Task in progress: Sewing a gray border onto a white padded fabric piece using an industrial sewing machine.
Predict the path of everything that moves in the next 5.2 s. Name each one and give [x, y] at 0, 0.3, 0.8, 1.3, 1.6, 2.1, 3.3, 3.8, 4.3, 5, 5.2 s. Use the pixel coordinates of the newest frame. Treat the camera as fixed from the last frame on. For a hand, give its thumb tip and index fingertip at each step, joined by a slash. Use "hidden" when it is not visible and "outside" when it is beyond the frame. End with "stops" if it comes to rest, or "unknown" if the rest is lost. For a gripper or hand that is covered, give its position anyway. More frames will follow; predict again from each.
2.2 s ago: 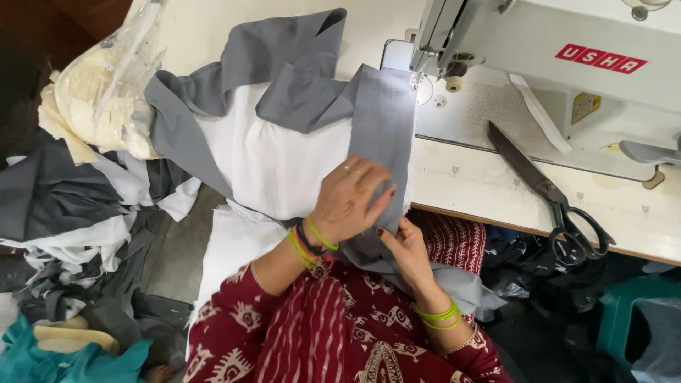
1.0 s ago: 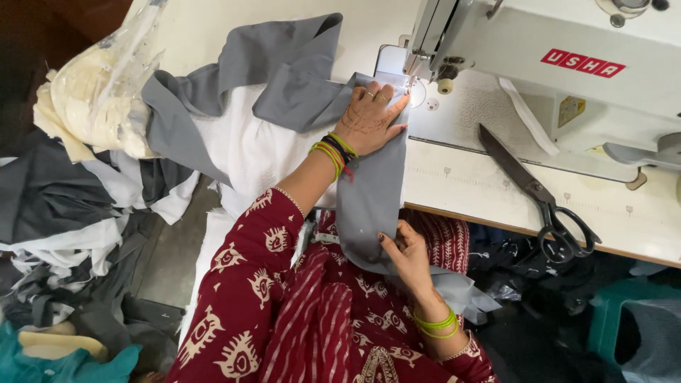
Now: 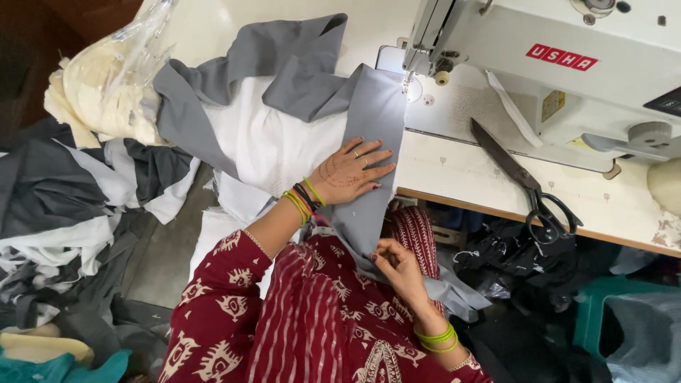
white padded fabric piece with gray border: [285, 133] [288, 133] [284, 120] [277, 113] [289, 115] [296, 119] [294, 113] [295, 107] [294, 91] [294, 66] [292, 65]
gray fabric strip end: [396, 271] [393, 272] [406, 255] [413, 253] [421, 267] [354, 274] [376, 279] [376, 279] [375, 273] [390, 253] [389, 250]
left hand: [375, 188]/[394, 166] [380, 189]/[396, 169] [383, 155]/[398, 136] [370, 139]/[373, 110] [289, 140]/[269, 112] [284, 126]/[278, 102] [338, 199]/[330, 179] [382, 209]/[394, 184] [385, 174]/[396, 153] [388, 128]/[401, 110] [386, 152]/[403, 120]
right hand: [375, 259]/[376, 249] [379, 257]/[379, 248] [402, 245]/[403, 226] [410, 256]/[419, 240] [426, 268]/[427, 260] [350, 296]/[334, 281] [386, 235]/[388, 233] [385, 249]/[384, 243] [405, 244]/[403, 231] [413, 243]/[410, 231] [415, 243]/[414, 231]

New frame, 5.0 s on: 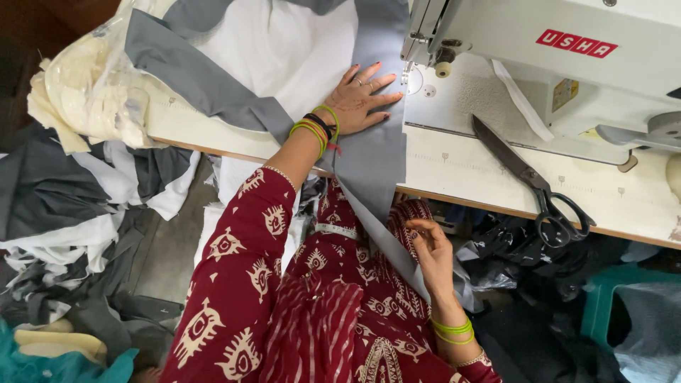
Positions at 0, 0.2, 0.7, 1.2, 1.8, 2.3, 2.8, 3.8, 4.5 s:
white padded fabric piece with gray border: [285, 53] [282, 53] [273, 74] [288, 79] [286, 80] [294, 82] [296, 86] [294, 80] [289, 74]
large black tailor scissors: [536, 182] [536, 182] [518, 187] [539, 199] [498, 208] [493, 182] [478, 161] [438, 149] [412, 149]
gray fabric strip end: [392, 247] [390, 244] [379, 254] [377, 241] [381, 234] [382, 229] [379, 227] [371, 223] [368, 226]
left hand: [387, 117]/[400, 97] [386, 143]/[402, 109] [373, 213]/[379, 173] [383, 207]/[386, 183] [382, 202]/[389, 188] [382, 199]/[391, 188] [384, 199]/[391, 186] [384, 194]/[388, 182] [381, 191]/[386, 180]
right hand: [414, 236]/[412, 224] [417, 236]/[415, 224] [537, 217]/[542, 204] [556, 238]/[567, 225] [537, 221]/[523, 230] [522, 202]/[530, 209] [513, 178]/[529, 178] [471, 149]/[487, 167] [448, 162]/[472, 164]

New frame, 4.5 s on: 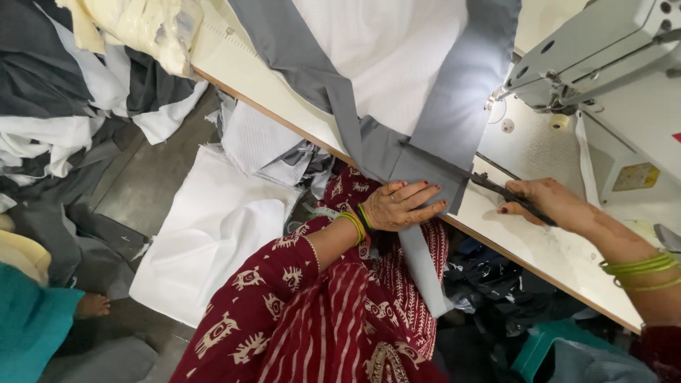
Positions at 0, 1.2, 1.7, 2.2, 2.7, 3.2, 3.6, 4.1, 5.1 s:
white padded fabric piece with gray border: [383, 55] [398, 25] [410, 24] [405, 25] [401, 20] [399, 6] outside outside outside
large black tailor scissors: [481, 180] [590, 218] stops
gray fabric strip end: [415, 245] [420, 256] [411, 260] stops
left hand: [432, 210]/[446, 203] [466, 144]/[472, 137] [468, 143]/[473, 143] [453, 155]/[471, 148] [443, 155]/[463, 154] [456, 131]/[472, 130] [466, 108]/[481, 107] [466, 105]/[478, 104] [466, 93]/[488, 79]
right hand: [501, 200]/[524, 210] [364, 271]/[363, 244] [458, 216]/[470, 195] [456, 214]/[468, 193] [509, 211]/[517, 199] [509, 212]/[515, 201] [508, 213]/[513, 201] [507, 214]/[512, 202] [502, 210]/[505, 192]

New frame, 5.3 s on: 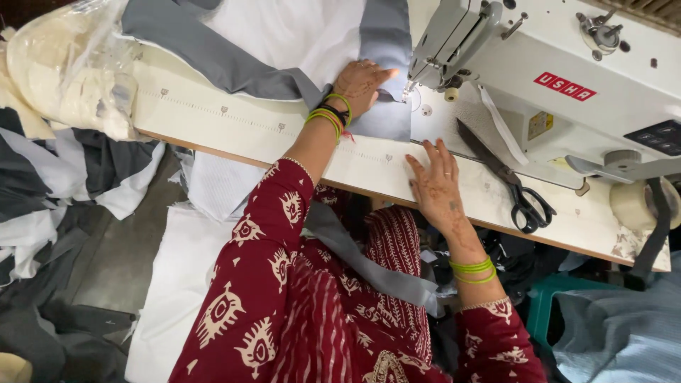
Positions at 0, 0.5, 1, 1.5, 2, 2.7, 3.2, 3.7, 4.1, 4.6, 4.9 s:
white padded fabric piece with gray border: [289, 34] [294, 22] [305, 18] [304, 24] [307, 25] [315, 34] [308, 27] [308, 31] stops
gray sewing machine reverse lever: [594, 167] [594, 167] [594, 167] [594, 167] [594, 167] [594, 167] [594, 167] [594, 167] [598, 164] [581, 175] [595, 169]
left hand: [376, 94]/[394, 70] [372, 88]/[390, 74] [388, 96]/[385, 98] [395, 108]/[407, 100] [393, 107]/[413, 97] [398, 135]/[393, 138] [393, 136]/[395, 134] [390, 139]/[396, 135] stops
right hand: [415, 181]/[411, 155] [356, 157]/[350, 125] [354, 160]/[354, 125] [350, 158]/[349, 139] [349, 161]/[355, 155] [342, 179]/[350, 145] [360, 204]/[363, 174] [579, 192]/[606, 175] [572, 191]/[596, 174] [575, 197]/[565, 185] [581, 194]/[598, 176]

